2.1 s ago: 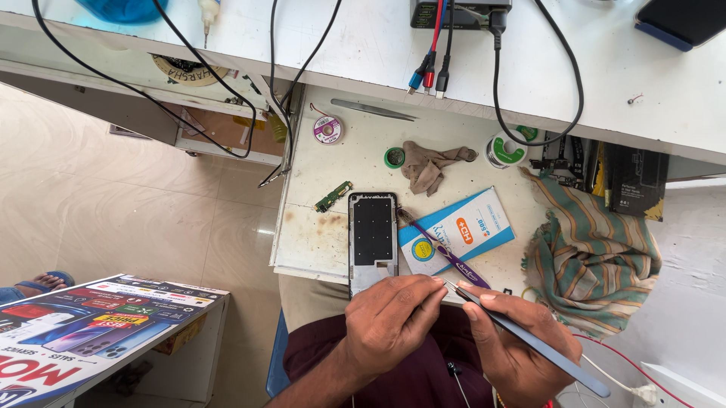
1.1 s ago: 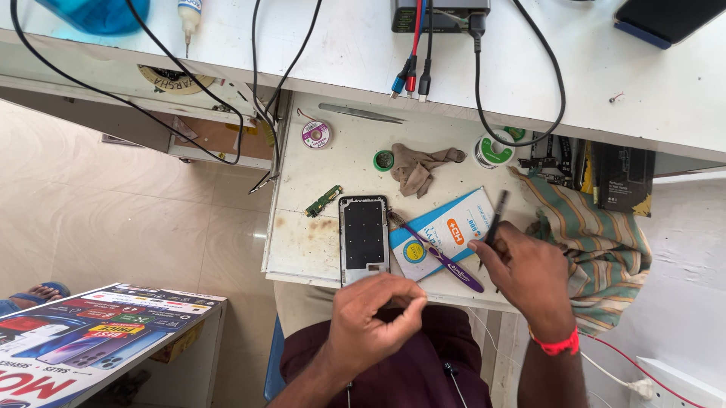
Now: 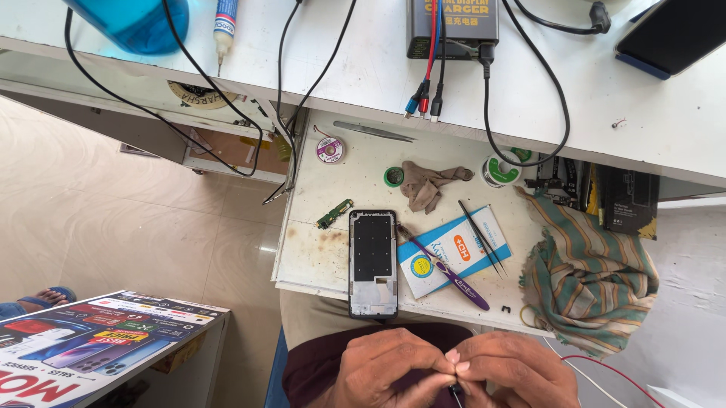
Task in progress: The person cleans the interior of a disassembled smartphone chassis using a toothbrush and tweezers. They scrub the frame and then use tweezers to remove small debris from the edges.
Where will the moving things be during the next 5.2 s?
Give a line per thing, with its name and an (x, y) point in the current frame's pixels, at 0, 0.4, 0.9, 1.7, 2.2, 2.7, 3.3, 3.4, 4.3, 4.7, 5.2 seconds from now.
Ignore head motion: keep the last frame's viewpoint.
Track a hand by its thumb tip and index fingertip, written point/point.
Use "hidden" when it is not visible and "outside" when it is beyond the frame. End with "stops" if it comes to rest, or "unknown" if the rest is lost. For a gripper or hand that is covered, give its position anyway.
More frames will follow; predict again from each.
left hand: (453, 377)/(442, 362) (459, 388)/(451, 376) (454, 407)/(447, 400) (458, 406)/(454, 391) (463, 407)/(458, 392) (463, 407)/(457, 391) outside/(456, 393) outside/(456, 393) (463, 407)/(455, 394) (466, 397)/(448, 384) (445, 370)/(433, 360)
right hand: (454, 368)/(469, 362) (455, 379)/(474, 374) (485, 404)/(491, 406) (473, 395)/(480, 395) (479, 404)/(481, 397) (473, 405)/(476, 398) (473, 405)/(476, 397) (473, 404)/(477, 397) (469, 400)/(474, 395) (452, 395)/(472, 388) (440, 362)/(451, 356)

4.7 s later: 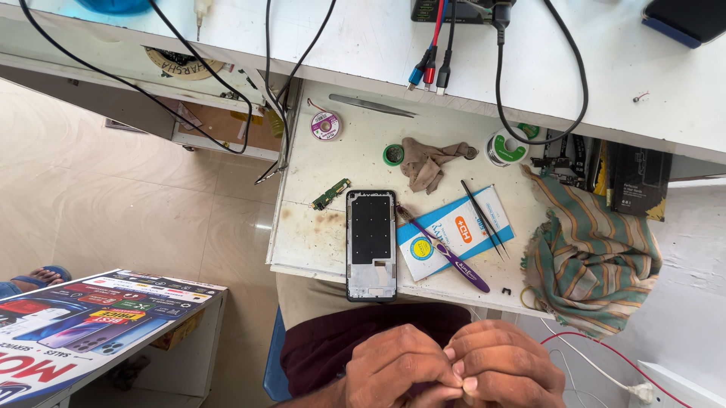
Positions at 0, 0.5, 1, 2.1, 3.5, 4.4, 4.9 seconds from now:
left hand: (466, 384)/(448, 371) (444, 356)/(432, 346) (433, 308)/(429, 303) (408, 288)/(411, 280) (424, 320)/(417, 313) (377, 264)/(338, 227) (358, 252)/(334, 215)
right hand: (451, 382)/(472, 374) (440, 348)/(451, 342) (464, 270)/(473, 271) (447, 279)/(446, 269) (435, 323)/(437, 313) (463, 358)/(468, 356) (406, 283)/(408, 277)

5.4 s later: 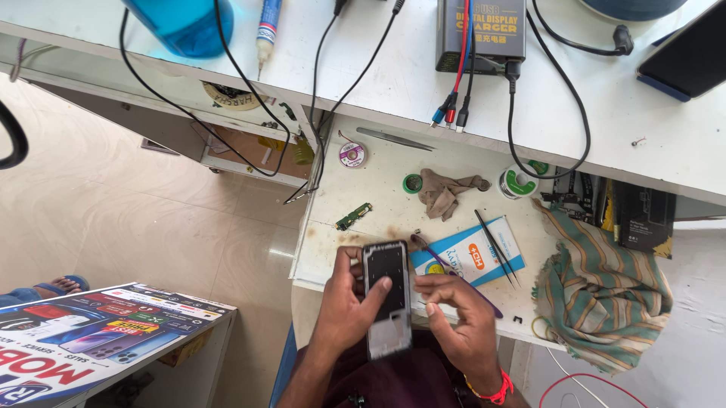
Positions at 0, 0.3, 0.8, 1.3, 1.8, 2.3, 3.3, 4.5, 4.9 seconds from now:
smartphone chassis: (388, 299) (401, 364) (428, 386) (433, 391) (437, 399) (440, 398) (442, 395) (431, 385) (431, 383)
left hand: (389, 280)/(371, 258) (400, 346)/(383, 308) (436, 378)/(411, 338) (439, 370)/(439, 350) (443, 374)/(438, 362) (442, 376)/(431, 364) (446, 374)/(435, 354) stops
right hand: (430, 304)/(430, 301) (450, 330)/(458, 328) (458, 355)/(470, 346) (449, 366)/(466, 360) (451, 368)/(465, 366) (460, 375)/(480, 357) (465, 361)/(467, 346) (452, 361)/(463, 350) (450, 356)/(461, 350)

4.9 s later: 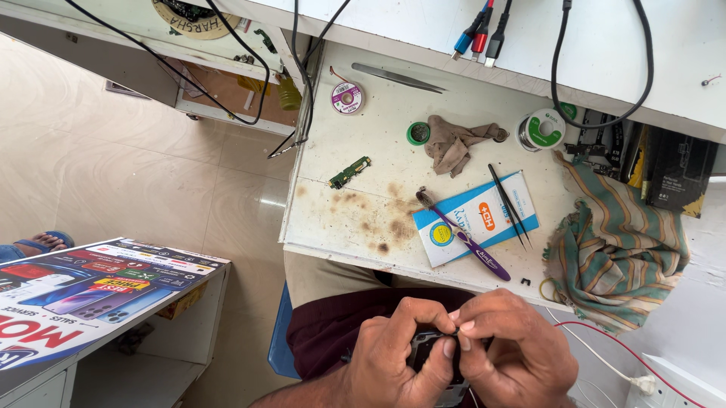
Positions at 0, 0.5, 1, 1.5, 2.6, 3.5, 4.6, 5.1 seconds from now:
smartphone chassis: (437, 360) (443, 352) (443, 356) (430, 318) (395, 310) (400, 317) (408, 324) (408, 324)
left hand: (454, 346)/(441, 323) (461, 352)/(447, 315) (455, 339)/(452, 297) (446, 288)/(444, 244) (400, 269)/(398, 241) (409, 278)/(407, 248) (414, 275)/(412, 263) (413, 275)/(413, 263)
right hand: (458, 329)/(472, 324) (470, 335)/(491, 337) (466, 315)/(477, 309) (462, 271)/(464, 260) (432, 295)/(435, 280) (430, 309)/(430, 298) (509, 223)/(524, 215) (511, 222)/(521, 215)

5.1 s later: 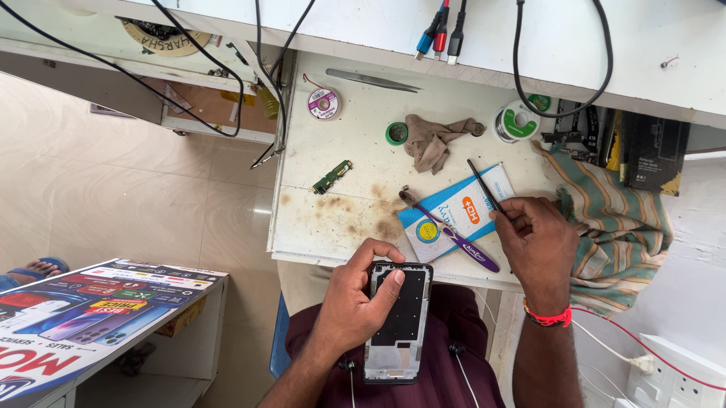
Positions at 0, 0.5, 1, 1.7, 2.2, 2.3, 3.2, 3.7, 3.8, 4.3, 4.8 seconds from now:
black tweezers: (493, 201) (491, 199) (494, 192) (526, 317) (528, 342) (530, 341) (520, 298) (516, 286) (512, 283) (518, 275) (445, 322)
smartphone chassis: (398, 323) (397, 322) (397, 322) (417, 345) (419, 350) (419, 348) (423, 346) (424, 346) (424, 347) (420, 340) (305, 308)
left hand: (399, 275)/(399, 262) (399, 273)/(398, 262) (399, 274)/(398, 262) (421, 302)/(430, 280) (421, 305)/(424, 260) (423, 305)/(425, 258) (426, 306)/(426, 262) (426, 305)/(431, 273) (427, 305)/(432, 277) (419, 301)/(422, 275) (283, 269)/(273, 243)
right hand: (496, 213)/(505, 205) (504, 207)/(507, 201) (503, 204)/(511, 199) (486, 307)/(513, 290) (481, 314)/(515, 304) (478, 312)/(513, 301) (478, 290)/(499, 284) (477, 288)/(492, 274) (477, 286)/(490, 272) (497, 278)/(510, 267) (423, 304)/(434, 306)

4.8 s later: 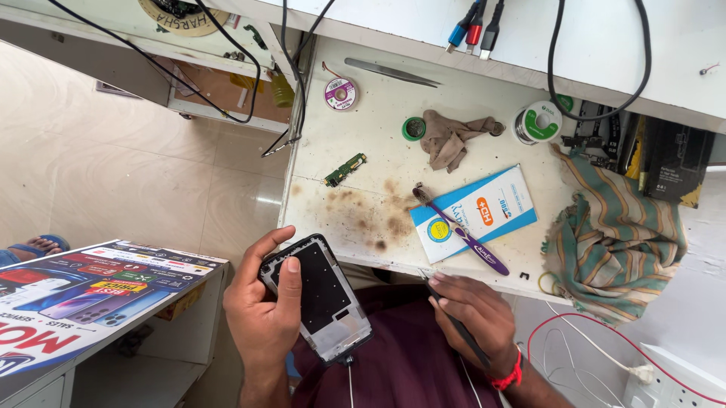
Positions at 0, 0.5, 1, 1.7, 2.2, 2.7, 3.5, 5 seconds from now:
black tweezers: (458, 323) (503, 321) (508, 308) (512, 309) (509, 289) (512, 301) (520, 308) (509, 294)
smartphone chassis: (316, 299) (366, 308) (417, 327) (418, 327) (429, 329) (425, 332) stops
left hand: (297, 259)/(288, 231) (358, 265)/(359, 239) (420, 283)/(425, 263) (425, 290)/(429, 267) (435, 291)/(446, 268) (435, 291)/(445, 269) (437, 296)/(444, 273) (435, 299)/(439, 277)
right hand: (434, 303)/(446, 306) (472, 304)/(485, 300) (470, 291)/(477, 282) (468, 291)/(474, 280) (475, 286)/(479, 277) (476, 294)/(483, 283) (482, 296)/(489, 285) (489, 299)/(490, 285)

